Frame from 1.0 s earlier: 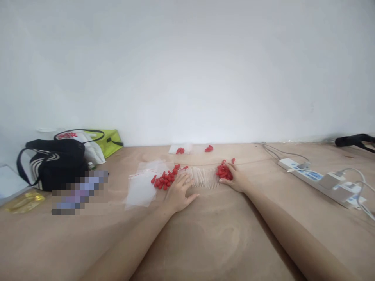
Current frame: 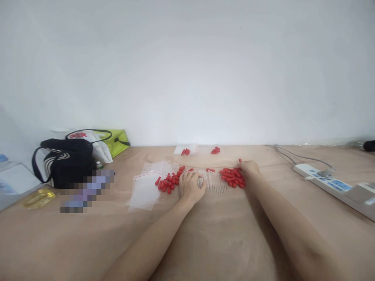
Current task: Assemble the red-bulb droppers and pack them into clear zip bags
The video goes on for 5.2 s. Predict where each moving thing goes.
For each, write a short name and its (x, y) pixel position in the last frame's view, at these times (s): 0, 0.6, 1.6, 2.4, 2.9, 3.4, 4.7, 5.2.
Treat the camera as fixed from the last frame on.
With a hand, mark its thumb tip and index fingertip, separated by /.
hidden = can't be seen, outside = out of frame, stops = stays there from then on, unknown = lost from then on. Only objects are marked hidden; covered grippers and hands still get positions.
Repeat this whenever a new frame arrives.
red rubber bulb: (240, 161) (223, 176) (211, 186) (209, 189) (209, 191) (210, 191) (210, 190) (208, 195)
left hand: (204, 181)/(202, 179) (212, 178)/(207, 175) (192, 189)/(196, 190) (190, 191)/(199, 190) (190, 192)/(198, 195) (192, 193)/(198, 194) (196, 192)/(198, 192) (197, 194)/(199, 196)
right hand: (238, 160)/(240, 163) (225, 179)/(221, 175) (212, 187)/(207, 185) (208, 190)/(206, 191) (208, 192)/(206, 194) (209, 191)/(206, 192) (208, 194)/(208, 192) (205, 198)/(205, 196)

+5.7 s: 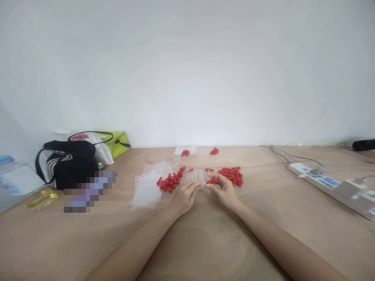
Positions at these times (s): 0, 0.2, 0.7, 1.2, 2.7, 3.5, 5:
red rubber bulb: (212, 181) (214, 177) (216, 167) (215, 170) stops
clear glass dropper tube: (201, 185) (203, 183) (219, 179) hidden hidden hidden hidden
red rubber bulb: hidden hidden hidden hidden (220, 180) (209, 188) (207, 193)
clear glass dropper tube: hidden hidden hidden hidden (198, 180) (200, 188) (200, 194)
left hand: (198, 189)/(204, 185) (198, 190)/(203, 183) (196, 193)/(194, 173) (190, 182)/(190, 180) (197, 181)/(197, 182) (193, 189)/(199, 189) (197, 194)/(202, 196)
right hand: (208, 185)/(208, 178) (208, 178)/(207, 177) (215, 170)/(219, 166) (226, 171)/(224, 171) (219, 182)/(219, 179) (208, 190)/(203, 189) (205, 196)/(204, 196)

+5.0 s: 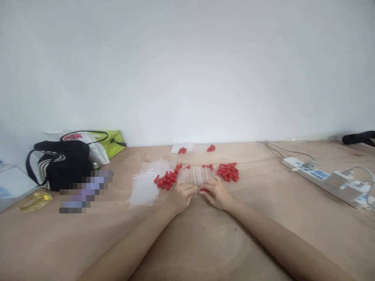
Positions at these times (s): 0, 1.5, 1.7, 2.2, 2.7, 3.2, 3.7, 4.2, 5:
clear glass dropper tube: (197, 190) (207, 175) hidden hidden hidden hidden hidden hidden hidden
red rubber bulb: (206, 166) (206, 166) (204, 166) (207, 171) (213, 178) (209, 183) (209, 185) (208, 188) (207, 193)
clear glass dropper tube: hidden hidden hidden hidden (194, 174) (198, 184) (199, 185) (199, 188) (199, 192)
left hand: (194, 191)/(198, 192) (190, 185)/(186, 180) (190, 184)/(186, 181) (195, 173)/(189, 173) (192, 171)/(190, 171) (192, 187)/(196, 186) (191, 189)/(199, 187) (188, 191)/(198, 189) (193, 192)/(199, 194)
right hand: (201, 192)/(200, 192) (205, 165)/(205, 167) (203, 166)/(204, 166) (217, 171)/(212, 166) (212, 180)/(215, 181) (208, 186)/(204, 183) (207, 187)/(204, 186) (207, 190)/(204, 190) (205, 196)/(203, 195)

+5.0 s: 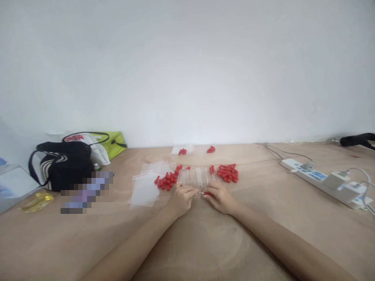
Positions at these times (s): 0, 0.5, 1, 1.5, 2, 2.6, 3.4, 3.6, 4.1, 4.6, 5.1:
red rubber bulb: (207, 193) (211, 173) (209, 164) (208, 168) (208, 168) (208, 168) (208, 168) (208, 168) (208, 168) (208, 168) hidden
clear glass dropper tube: (199, 193) (203, 183) (208, 176) (209, 181) hidden hidden hidden hidden hidden hidden hidden
red rubber bulb: hidden hidden hidden hidden (219, 171) (218, 172) (208, 187) (208, 189) (207, 192) (205, 193) (220, 162)
clear glass dropper tube: hidden hidden hidden hidden hidden (196, 176) (198, 188) (198, 188) (198, 192) (198, 194) (217, 177)
left hand: (193, 193)/(200, 195) (200, 192)/(203, 186) (190, 188)/(190, 184) (193, 183)/(192, 181) (200, 175)/(194, 174) (194, 177)/(194, 179) (192, 189)/(196, 191) (191, 190)/(198, 191) (191, 192)/(196, 196) (192, 194)/(196, 198) (192, 185)/(193, 182)
right hand: (205, 196)/(203, 196) (208, 176)/(210, 171) (208, 166)/(208, 161) (221, 170)/(221, 170) (218, 174)/(216, 172) (221, 171)/(219, 168) (207, 190)/(204, 190) (206, 193)/(203, 192) (206, 195)/(204, 196) (202, 196)/(200, 196) (217, 162)/(218, 158)

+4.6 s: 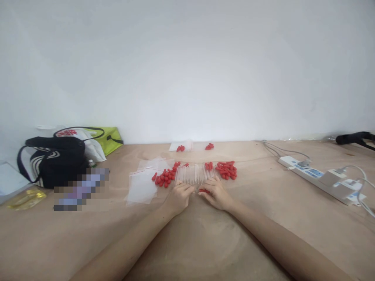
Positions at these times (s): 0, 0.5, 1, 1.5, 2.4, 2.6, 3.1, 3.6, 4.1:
red rubber bulb: (203, 190) (218, 159) (213, 164) stops
clear glass dropper tube: (196, 191) (215, 175) (215, 176) hidden hidden hidden hidden hidden hidden
red rubber bulb: hidden hidden hidden (220, 166) (210, 182) (206, 185) (207, 188) (207, 191) (205, 191)
clear glass dropper tube: hidden hidden hidden hidden (195, 184) (196, 186) (197, 187) (198, 190) (197, 192)
left hand: (190, 191)/(194, 195) (190, 182)/(191, 180) (188, 185)/(188, 183) (197, 172)/(192, 173) (187, 187)/(191, 187) (189, 187)/(192, 187) (189, 189)/(196, 188) (188, 190)/(195, 192) (191, 193)/(196, 196)
right hand: (200, 193)/(198, 193) (216, 159)/(216, 156) (213, 161)/(215, 161) (217, 168)/(218, 168) (207, 184)/(211, 182) (206, 188)/(203, 185) (205, 190)/(202, 190) (204, 193)/(203, 193) (202, 196)/(201, 194)

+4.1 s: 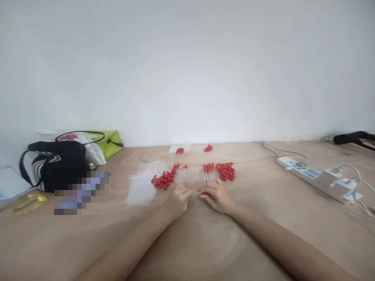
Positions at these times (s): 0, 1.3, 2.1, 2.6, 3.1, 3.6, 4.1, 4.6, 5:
red rubber bulb: (204, 193) (218, 166) hidden hidden hidden hidden hidden hidden hidden
clear glass dropper tube: (196, 194) (217, 176) hidden hidden hidden hidden hidden hidden hidden
red rubber bulb: hidden hidden (225, 169) (221, 172) (204, 188) (203, 189) (203, 192) (204, 196) (201, 192)
clear glass dropper tube: hidden hidden hidden (195, 171) (194, 189) (194, 189) (195, 193) (196, 196) (195, 193)
left hand: (190, 195)/(196, 197) (190, 192)/(192, 188) (198, 170)/(193, 171) (195, 171)/(194, 171) (189, 190)/(191, 194) (190, 191)/(193, 192) (191, 194)/(196, 194) (192, 197)/(195, 201) (194, 194)/(197, 195)
right hand: (202, 197)/(200, 195) (217, 163)/(219, 164) (223, 169)/(224, 171) (220, 174)/(216, 170) (203, 190)/(201, 187) (202, 191)/(199, 191) (202, 194)/(199, 196) (200, 199)/(198, 200) (199, 193)/(196, 195)

